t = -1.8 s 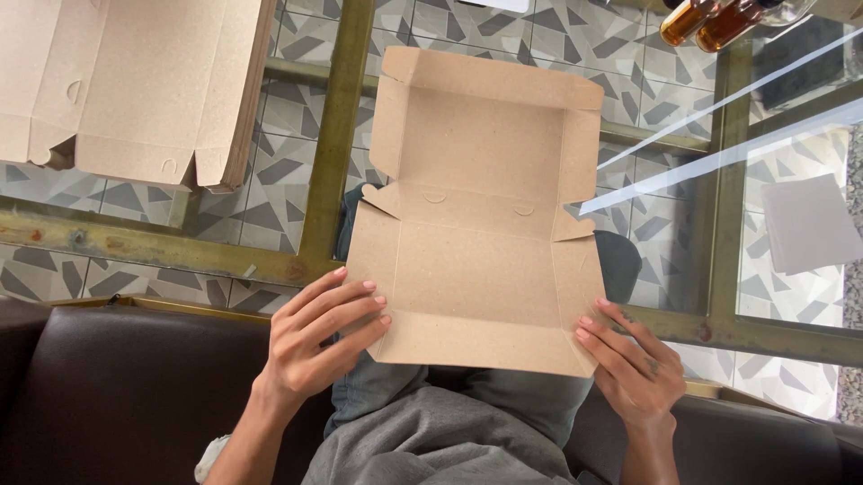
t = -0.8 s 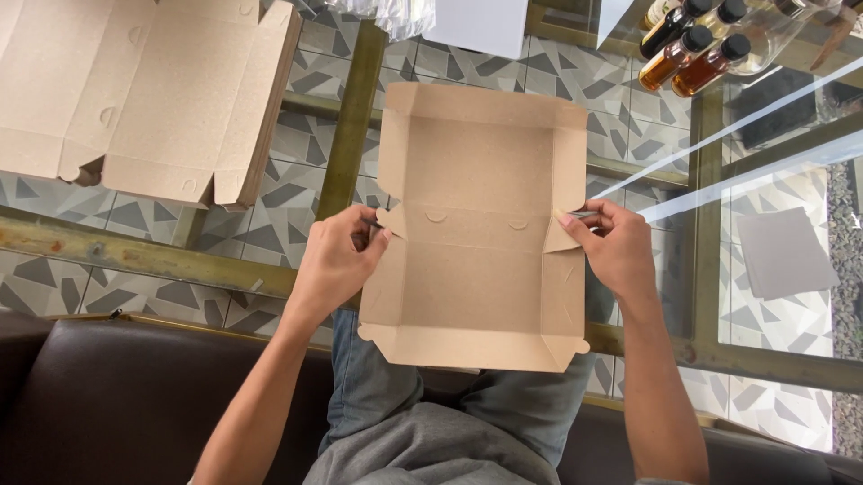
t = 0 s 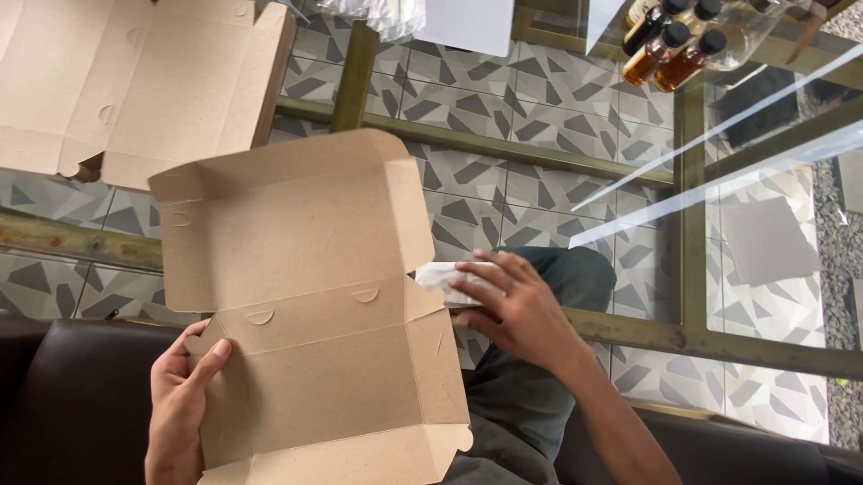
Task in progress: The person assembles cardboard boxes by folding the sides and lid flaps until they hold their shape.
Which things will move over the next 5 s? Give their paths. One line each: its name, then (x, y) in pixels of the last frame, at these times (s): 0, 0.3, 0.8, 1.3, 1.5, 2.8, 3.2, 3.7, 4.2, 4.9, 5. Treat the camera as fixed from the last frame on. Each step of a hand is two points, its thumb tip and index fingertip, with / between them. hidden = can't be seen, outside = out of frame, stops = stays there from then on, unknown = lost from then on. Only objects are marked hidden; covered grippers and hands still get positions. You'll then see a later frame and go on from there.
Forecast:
brown cardboard box: (317, 321) (360, 308) (476, 206) (490, 205) (488, 194) (495, 213) (475, 204) (482, 207) (477, 215) (468, 214) (471, 198)
folded white paper napkin: (456, 280) (495, 244) hidden hidden hidden hidden hidden hidden hidden hidden hidden
left hand: (223, 345)/(216, 328) (260, 321)/(259, 300) (395, 218)/(390, 201) (416, 219)/(410, 209) (409, 203)/(403, 187) (390, 259)/(396, 214) (393, 203)/(358, 138) (409, 175)/(409, 148) (401, 161)/(400, 150) (401, 159)/(396, 149) (407, 157)/(401, 135)
right hand: (455, 322)/(451, 282) (493, 289)/(462, 258) (675, 147)/(586, 125) (569, 173)/(584, 138) (569, 174)/(584, 136) (572, 192)/(587, 163) (538, 186)/(560, 150) (549, 190)/(563, 161) (570, 192)/(577, 164) (555, 200)/(570, 179) (549, 197)/(571, 180)

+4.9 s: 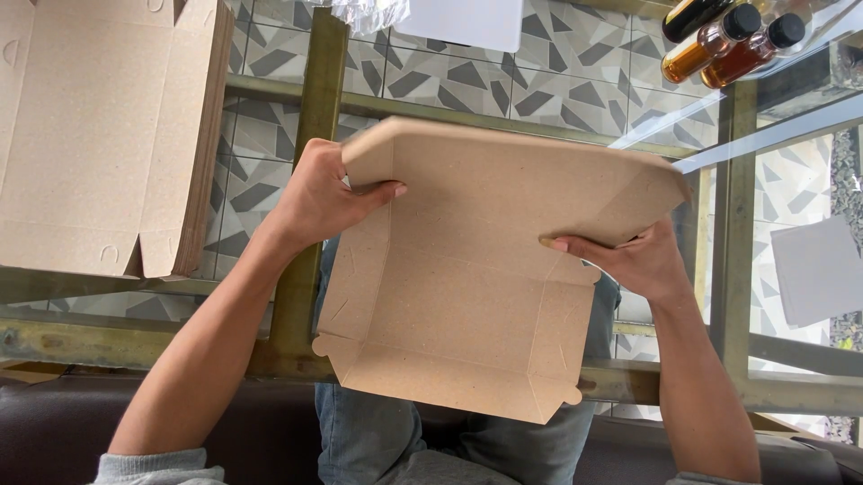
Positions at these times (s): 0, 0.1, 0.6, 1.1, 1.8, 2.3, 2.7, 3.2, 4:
brown cardboard box: (472, 263) (475, 247) (481, 242) (477, 247) (484, 260) (481, 262) (483, 272) (480, 290) (478, 293)
left hand: (388, 192)/(382, 180) (396, 193)/(387, 168) (510, 310)/(503, 253) (515, 303)/(493, 237) (513, 300)/(494, 235) (517, 302)/(501, 236) (520, 302)/(504, 236) (519, 306)/(504, 239) (519, 303)/(510, 245)
right hand: (573, 233)/(591, 209) (565, 231)/(592, 211) (564, 231)/(577, 202) (569, 239)/(572, 212) (785, 149)/(544, 189) (491, 170)/(500, 194) (498, 214)/(492, 211) (467, 273)/(468, 249) (466, 280)/(460, 242)

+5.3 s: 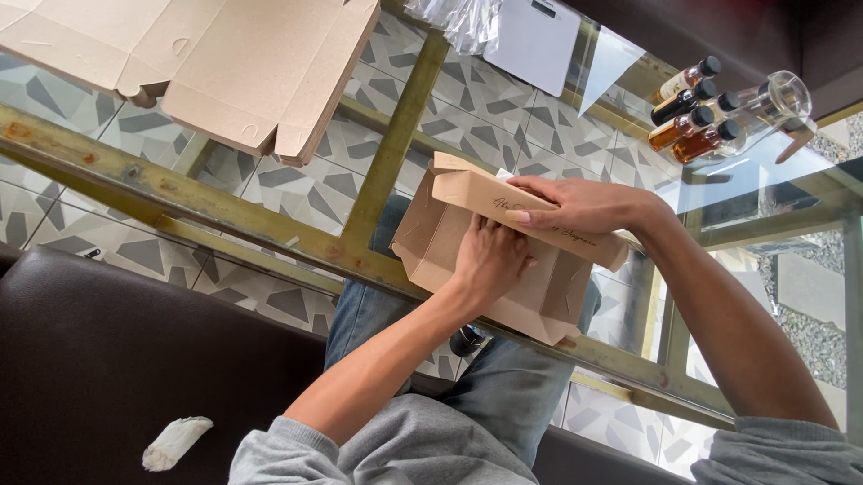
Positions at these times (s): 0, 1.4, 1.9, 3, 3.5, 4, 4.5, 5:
left hand: (531, 261)/(522, 240) (425, 240)/(448, 228) (462, 234)/(447, 228) (507, 223)/(512, 178) (517, 229)/(534, 194) (506, 225)/(514, 184) (493, 234)/(500, 177) (480, 238)/(476, 169)
right hand: (508, 220)/(504, 187) (492, 247)/(505, 198) (490, 254)/(507, 199) (497, 241)/(531, 193) (495, 247)/(528, 195) (507, 237)/(530, 194) (513, 253)/(547, 203) (533, 254)/(575, 212)

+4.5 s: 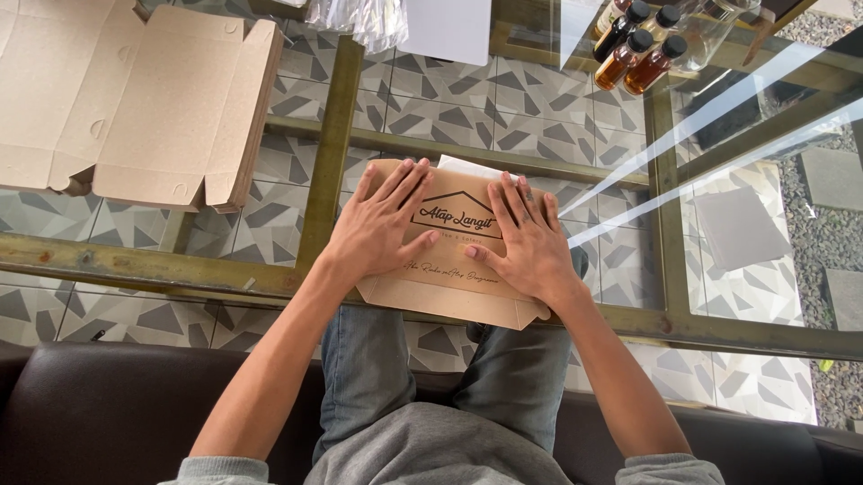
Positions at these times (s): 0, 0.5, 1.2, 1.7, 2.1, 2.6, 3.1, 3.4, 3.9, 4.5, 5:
brown cardboard box: (456, 242) (455, 239) (455, 242) (455, 246) (456, 242) (457, 243) (459, 243) (458, 240) (459, 240) (451, 244) (455, 270)
left hand: (437, 237)/(432, 177) (424, 245)/(405, 177) (428, 250)/(421, 185) (457, 247)/(472, 193) (458, 245)/(468, 194) (454, 237)/(466, 194) (440, 245)/(428, 189) (442, 238)/(420, 181) (445, 220)/(441, 175) (423, 190)/(425, 168) (427, 229)/(425, 209)
right hand: (462, 249)/(489, 189) (483, 245)/(521, 190) (480, 248)/(488, 197) (462, 261)/(471, 195) (467, 250)/(465, 192) (471, 241)/(464, 196) (480, 242)/(491, 191) (482, 234)/(501, 186) (474, 226)/(494, 184) (476, 226)/(501, 184) (511, 221)/(516, 214)

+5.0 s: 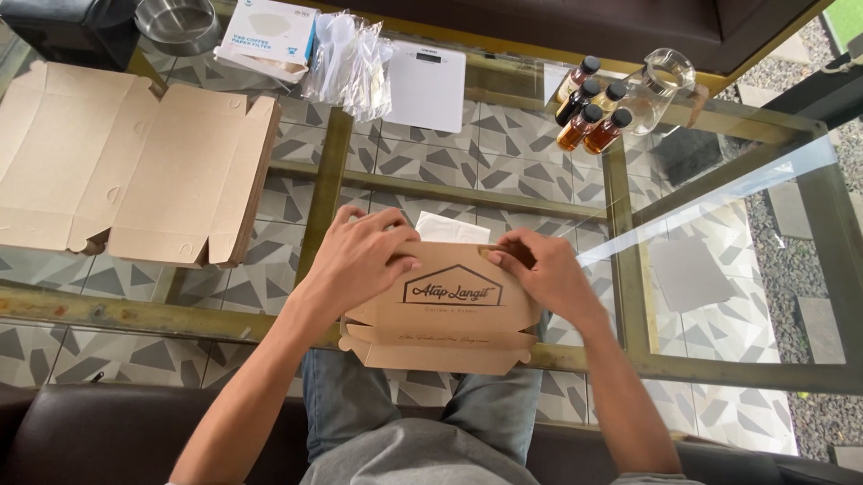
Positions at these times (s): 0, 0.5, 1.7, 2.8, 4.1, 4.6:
brown cardboard box: (440, 302) (440, 305) (464, 262) (462, 274) (468, 287) (468, 294)
left hand: (413, 263)/(411, 245) (427, 342)/(426, 333) (421, 319)/(428, 322) (435, 293)/(461, 286) (424, 299)/(432, 296) (427, 307)/(442, 304)
right hand: (491, 255)/(496, 248) (533, 325)/(541, 312) (501, 304)/(496, 306) (486, 299)/(473, 284) (482, 306)/(469, 297) (485, 312)/(470, 302)

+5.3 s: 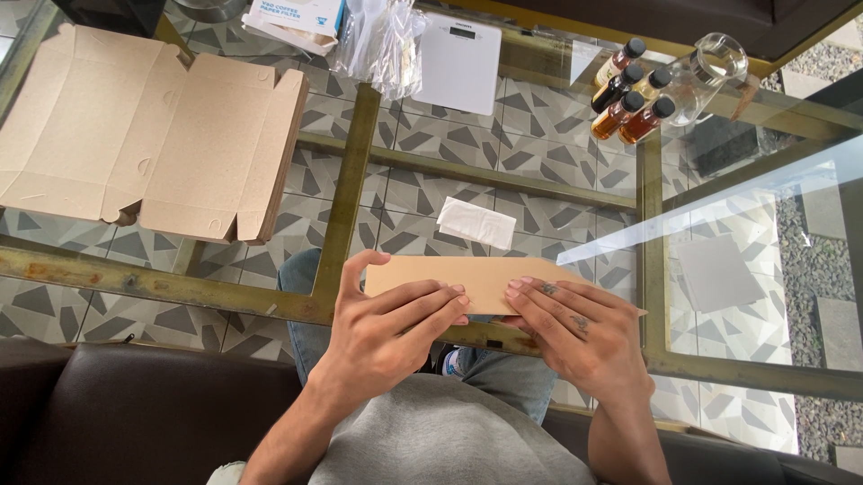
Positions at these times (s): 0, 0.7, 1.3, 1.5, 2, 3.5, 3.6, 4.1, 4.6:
brown cardboard box: (485, 286) (479, 285) (480, 279) (480, 276) (458, 278) (447, 274) (448, 277) (470, 284) (464, 284)
left hand: (459, 299)/(465, 304) (462, 296)/(467, 303) (469, 289)/(477, 301) (464, 290)/(477, 298) (489, 308)/(496, 307) (499, 313)/(508, 313) (499, 317)/(507, 317) (415, 279)/(427, 283) (416, 277)/(426, 288)
right hand: (515, 305)/(509, 293) (501, 309)/(506, 290) (536, 299)/(524, 291) (542, 297)/(524, 290) (512, 298)/(510, 290) (509, 315)/(524, 301) (515, 317)/(526, 303) (529, 316)/(542, 297) (518, 321)/(527, 310)

